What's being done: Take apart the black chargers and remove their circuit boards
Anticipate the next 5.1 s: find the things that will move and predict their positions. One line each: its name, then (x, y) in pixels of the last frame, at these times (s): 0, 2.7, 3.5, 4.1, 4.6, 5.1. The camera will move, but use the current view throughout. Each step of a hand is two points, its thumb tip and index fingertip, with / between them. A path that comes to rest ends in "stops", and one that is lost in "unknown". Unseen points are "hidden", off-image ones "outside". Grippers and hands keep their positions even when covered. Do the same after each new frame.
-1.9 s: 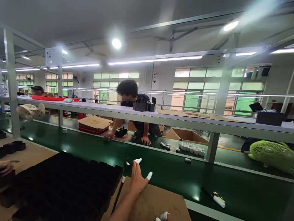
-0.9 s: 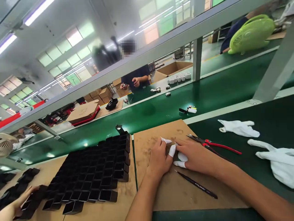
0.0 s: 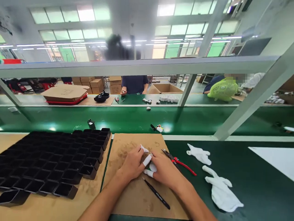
black charger casing: hidden hidden (114, 176) (130, 176) (123, 176) (136, 186)
green circuit board with black plug cap: (153, 166) (142, 157) (144, 156) (152, 165) (152, 165) (149, 175)
left hand: (147, 156)/(146, 159) (141, 151)/(141, 158) (114, 186)/(114, 186) (139, 186)/(130, 164) (133, 171)/(121, 172) (142, 195)/(135, 168)
right hand: (148, 169)/(146, 164) (143, 164)/(142, 152) (140, 165)/(143, 152) (156, 174)/(149, 154) (154, 172)/(147, 155) (153, 185)/(145, 163)

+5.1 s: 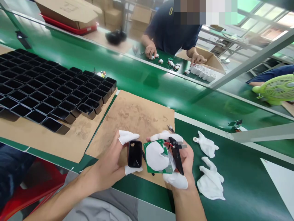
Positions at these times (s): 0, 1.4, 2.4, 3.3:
black charger casing: (135, 154) (128, 153) (127, 151) (129, 151)
green circuit board with black plug cap: (158, 157) (138, 156) (134, 152) (131, 151)
left hand: (138, 164)/(139, 137) (133, 161)/(137, 131) (131, 157)/(135, 129) (135, 157)/(135, 135)
right hand: (164, 175)/(156, 139) (130, 177)/(140, 140) (128, 164)/(132, 139) (137, 150)/(137, 142)

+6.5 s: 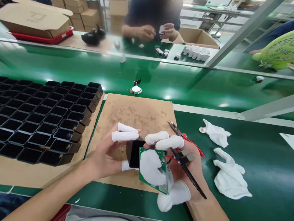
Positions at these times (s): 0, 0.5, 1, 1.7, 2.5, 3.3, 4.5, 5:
black charger casing: (136, 153) (133, 154) (131, 153) (131, 153) (132, 152) (132, 148) hidden hidden
green circuit board with black plug cap: (154, 168) (149, 162) (144, 161) (140, 158) (137, 156) (137, 155) (118, 133) (118, 133)
green circuit board with black plug cap: (136, 90) (136, 90) (136, 90) (136, 90) (136, 90) (136, 90) (136, 90) (30, 68)
left hand: (140, 167)/(138, 138) (140, 168)/(140, 140) (140, 167)/(141, 140) (141, 170)/(141, 138) (142, 169)/(141, 141) (142, 161)/(139, 136) (11, 169)/(47, 157) unknown
right hand: outside/(157, 155) (143, 213)/(152, 148) (134, 198)/(147, 146) (131, 190)/(144, 143) (129, 165)/(135, 140) (135, 146)/(132, 135) (103, 110)/(108, 105) (46, 70)/(52, 66)

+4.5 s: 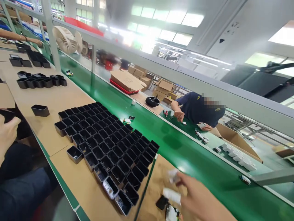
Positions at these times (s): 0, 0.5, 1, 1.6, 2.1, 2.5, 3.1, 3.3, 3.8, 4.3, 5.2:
green circuit board with black plug cap: (127, 121) (126, 117) (169, 136) outside outside outside outside outside outside outside outside
right hand: (162, 182)/(165, 178) (120, 112)/(124, 111) (163, 131)/(166, 127) outside outside outside outside outside outside outside outside

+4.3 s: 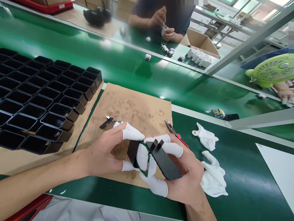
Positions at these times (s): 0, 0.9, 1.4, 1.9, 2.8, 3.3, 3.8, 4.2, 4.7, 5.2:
green circuit board with black plug cap: (144, 158) (151, 160) (146, 158) (143, 157) (142, 152) (150, 158) (148, 160) (145, 159) (143, 157) (141, 155)
right hand: (142, 167)/(151, 150) (143, 174)/(159, 152) (142, 169)/(154, 151) (141, 166)/(148, 149) (132, 159)/(143, 142) (140, 174)/(161, 144) (141, 177)/(158, 145) (135, 178)/(155, 147) (132, 176)/(148, 147) (131, 165)/(142, 144)

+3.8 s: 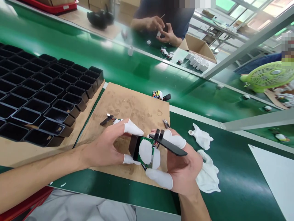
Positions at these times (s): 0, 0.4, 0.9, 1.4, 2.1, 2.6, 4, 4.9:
black charger casing: (135, 147) (133, 147) (133, 147) (133, 146) (134, 146) (138, 144) (100, 187) (104, 193)
green circuit board with black plug cap: (147, 152) (144, 151) (142, 150) (140, 149) (140, 146) (138, 144) (109, 173) hidden
left hand: (142, 162)/(143, 138) (141, 161)/(142, 138) (140, 159)/(142, 140) (136, 156)/(141, 140) (139, 156)/(141, 140) (142, 158)/(139, 133) (113, 202)/(98, 170) outside/(99, 177)
right hand: (140, 168)/(156, 138) (134, 170)/(154, 140) (131, 168)/(147, 139) (130, 159)/(141, 138) (135, 148)/(143, 136) (152, 135)/(148, 132) (105, 194)/(118, 187) outside/(108, 180)

